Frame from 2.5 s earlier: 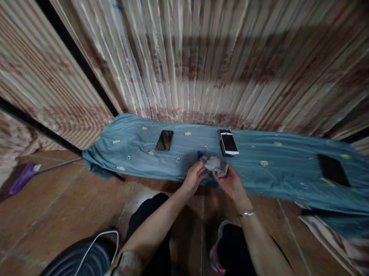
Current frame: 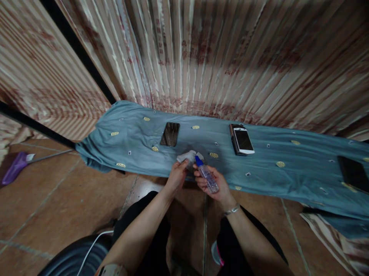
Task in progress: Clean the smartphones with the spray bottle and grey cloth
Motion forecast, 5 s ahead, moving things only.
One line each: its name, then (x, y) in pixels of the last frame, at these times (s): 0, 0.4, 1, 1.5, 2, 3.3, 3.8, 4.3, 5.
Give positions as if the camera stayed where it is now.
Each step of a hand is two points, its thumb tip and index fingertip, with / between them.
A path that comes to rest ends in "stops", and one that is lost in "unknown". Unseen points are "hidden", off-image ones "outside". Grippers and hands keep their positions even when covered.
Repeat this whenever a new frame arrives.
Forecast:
grey cloth: (187, 158) (188, 158) (190, 161) (192, 162) (192, 163) (203, 166) (212, 167) (210, 166) (227, 151)
clear spray bottle with blue cap: (206, 175) (207, 177) (207, 179) (208, 180) (209, 181) (218, 159) stops
dark blue smartphone: (170, 133) (170, 133) (170, 133) (170, 133) (170, 133) (170, 133) (171, 131) (168, 132) (213, 170)
translucent grey phone case: (170, 135) (170, 135) (170, 135) (170, 135) (170, 135) (170, 135) (171, 133) (168, 133) (212, 170)
left hand: (191, 159)/(193, 157) (191, 159)/(192, 158) (196, 170)/(197, 164) (197, 171)/(198, 163) (197, 172)/(198, 163) (192, 160)/(193, 156) (178, 144)/(163, 129) (171, 139)/(160, 128) (202, 170)/(209, 170)
right hand: (206, 165)/(195, 167) (206, 166)/(196, 168) (200, 174)/(199, 158) (201, 175)/(197, 162) (201, 175)/(199, 162) (212, 158)/(204, 157) (222, 160)/(215, 159) (221, 160)/(213, 158) (224, 157)/(216, 144)

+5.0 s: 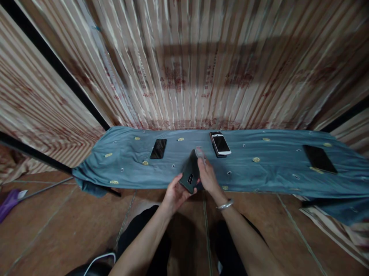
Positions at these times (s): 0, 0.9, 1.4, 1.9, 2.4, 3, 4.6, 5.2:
grey cloth: (200, 154) (194, 160) (197, 160) (190, 163) (178, 168) (179, 172) (188, 159) (181, 163)
dark blue smartphone: (191, 172) (193, 181) (191, 171) (185, 167) (183, 164) (177, 164) (189, 178) (185, 168)
translucent grey phone case: (190, 172) (193, 181) (191, 171) (185, 167) (183, 164) (178, 164) (188, 178) (184, 168)
left hand: (183, 174)/(189, 173) (188, 181)/(196, 182) (187, 179)/(191, 175) (183, 175)/(189, 169) (181, 173)/(185, 168) (172, 169)/(178, 167) (185, 186)/(192, 181) (185, 187)/(184, 172)
right hand: (198, 160)/(192, 151) (196, 163)/(195, 151) (196, 164)/(198, 155) (190, 172)/(189, 160) (183, 182)/(178, 166) (184, 188)/(179, 172) (195, 158)/(190, 153) (187, 162)/(184, 165)

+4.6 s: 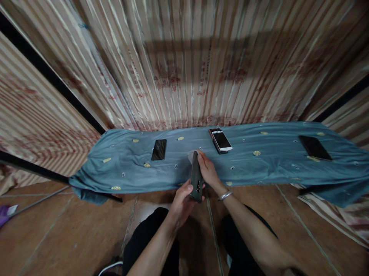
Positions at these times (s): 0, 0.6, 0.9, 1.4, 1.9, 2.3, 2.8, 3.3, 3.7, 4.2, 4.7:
grey cloth: (191, 157) (185, 162) (175, 179) (179, 201) (185, 232) (173, 225) (201, 227) (209, 198) (215, 178) (210, 180) (203, 188)
dark blue smartphone: (197, 177) (191, 166) (183, 177) (204, 203) (207, 234) (189, 218) (188, 194) (186, 172) (188, 172) (189, 171) (185, 169)
translucent grey phone case: (196, 177) (190, 166) (183, 177) (204, 203) (207, 236) (190, 219) (188, 195) (186, 173) (188, 173) (189, 173) (185, 170)
left hand: (193, 185)/(198, 179) (193, 187)/(190, 171) (191, 193)/(183, 179) (208, 231)/(193, 198) (179, 203)/(190, 238) (165, 190)/(190, 188) (166, 174)/(188, 171) (170, 160)/(190, 160) (173, 160)/(192, 161) (175, 160)/(195, 160) (170, 158)/(189, 156)
right hand: (199, 156)/(193, 151) (191, 161)/(188, 164) (189, 173)/(178, 181) (212, 200)/(200, 201) (218, 220)/(205, 220) (203, 206)/(183, 213) (203, 194)/(185, 208) unknown

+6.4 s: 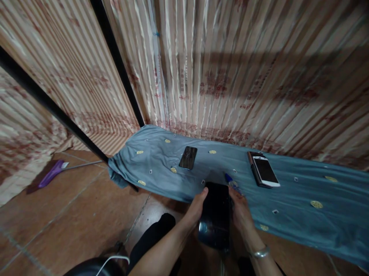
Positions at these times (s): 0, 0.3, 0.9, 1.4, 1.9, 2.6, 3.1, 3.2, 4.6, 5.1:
grey cloth: hidden hidden (225, 200) (226, 212) (241, 221) (265, 236) (261, 224) (260, 222) (259, 207) (261, 204)
dark blue smartphone: (215, 215) (212, 212) (210, 202) (210, 199) (219, 192) (246, 203) (247, 199) (243, 200) (250, 233) (249, 228)
translucent grey phone case: (215, 216) (212, 213) (210, 203) (209, 200) (206, 191) (210, 182) (213, 184) stops
left hand: (208, 187)/(217, 194) (205, 186)/(214, 195) (202, 181)/(211, 187) (201, 179)/(209, 187) (200, 172)/(208, 178) (203, 164)/(195, 159) (255, 209)/(248, 194) (252, 207)/(245, 194) (255, 224)/(261, 239) (251, 221)/(261, 228)
right hand: (227, 188)/(223, 185) (225, 189)/(222, 188) (220, 194)/(215, 189) (222, 196)/(215, 192) (229, 195)/(226, 188) (258, 208)/(254, 199) (254, 209)/(253, 195) (249, 211)/(248, 196) (260, 209)/(253, 189) (263, 202)/(253, 192)

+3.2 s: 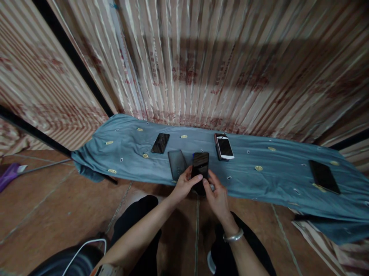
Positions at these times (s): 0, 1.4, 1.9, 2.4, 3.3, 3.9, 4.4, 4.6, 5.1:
grey cloth: (212, 186) (208, 175) (213, 174) (212, 171) (207, 171) (208, 172) (204, 173) (201, 174) (201, 188)
dark blue smartphone: (200, 172) (199, 195) (199, 191) (199, 186) (201, 187) (199, 184) (201, 183) (201, 183) (194, 173)
left hand: (204, 175)/(202, 167) (202, 186)/(209, 197) (200, 185)/(210, 190) (196, 178)/(205, 182) (200, 181)/(207, 186) (197, 178)/(204, 182) (197, 175)/(203, 179) (197, 175)/(203, 180) (193, 170)/(200, 176)
right hand: (204, 180)/(206, 169) (209, 176)/(205, 161) (214, 171)/(209, 165) (213, 171)/(212, 164) (210, 174)/(205, 167) (211, 175)/(207, 168) (208, 178)/(201, 171) (205, 179)/(199, 172) (201, 191)/(195, 184)

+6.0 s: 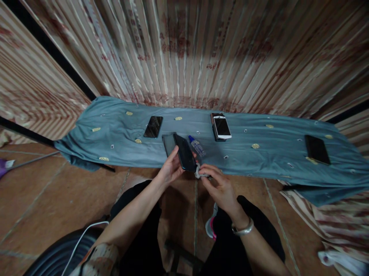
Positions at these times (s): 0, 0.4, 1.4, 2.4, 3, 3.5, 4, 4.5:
grey cloth: (199, 172) (201, 170) (217, 154) (195, 161) (194, 168) (186, 178) (202, 154) (197, 158)
dark blue smartphone: (185, 153) (189, 155) (203, 173) (195, 170) (193, 162) (188, 155) (198, 171) (192, 163)
left hand: (178, 147)/(193, 151) (183, 150)/(196, 153) (200, 169)/(210, 174) (194, 160)/(203, 163) (192, 159)/(196, 164) (183, 150)/(195, 157) (195, 165)/(203, 169) (189, 158)/(198, 162)
right hand: (203, 176)/(197, 174) (202, 171)/(198, 167) (221, 155)/(215, 148) (203, 170)/(193, 158) (200, 171)/(190, 161) (193, 182)/(182, 173) (208, 159)/(200, 148) (202, 164)/(194, 154)

